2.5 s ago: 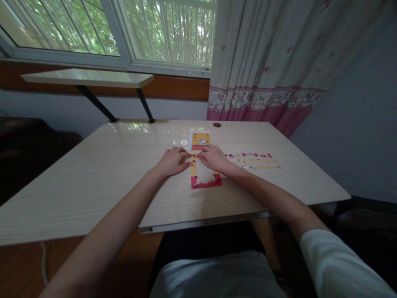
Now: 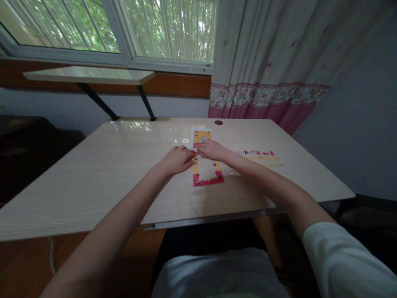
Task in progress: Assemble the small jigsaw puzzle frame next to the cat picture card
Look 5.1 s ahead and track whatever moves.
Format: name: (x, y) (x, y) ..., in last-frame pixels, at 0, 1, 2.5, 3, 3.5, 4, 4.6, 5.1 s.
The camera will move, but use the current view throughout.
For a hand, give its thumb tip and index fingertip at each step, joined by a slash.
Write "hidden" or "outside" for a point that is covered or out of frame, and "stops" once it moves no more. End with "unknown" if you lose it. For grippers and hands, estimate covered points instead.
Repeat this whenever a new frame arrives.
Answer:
right hand: (198, 152)/(200, 152) (199, 155)/(202, 155) (201, 152)/(201, 151) (200, 152)/(200, 153) (200, 152)/(200, 151) (206, 152)/(204, 152) (205, 152)/(202, 152) (207, 150)/(203, 152)

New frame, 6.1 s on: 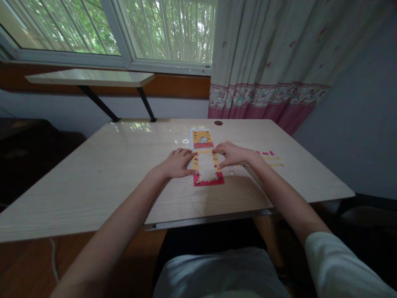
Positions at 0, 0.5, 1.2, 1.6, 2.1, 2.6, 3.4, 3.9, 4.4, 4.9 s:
small yellow jigsaw piece: hidden hidden hidden (262, 158) (262, 158) (262, 158) (260, 157) (208, 152) (203, 154) (201, 152)
left hand: (197, 172)/(197, 154) (198, 174)/(198, 155) (196, 168)/(196, 157) (193, 161)/(193, 157) (192, 161)/(193, 157) (192, 161)/(193, 157) (192, 159)/(192, 156) (200, 157)/(200, 158) stops
right hand: (218, 168)/(212, 154) (220, 175)/(211, 155) (231, 157)/(227, 149) (270, 147)/(271, 147) (274, 153)/(275, 153) (264, 159)/(263, 157) (259, 159)/(260, 157) (210, 157)/(209, 152) (205, 157)/(205, 154) (205, 151)/(204, 149)

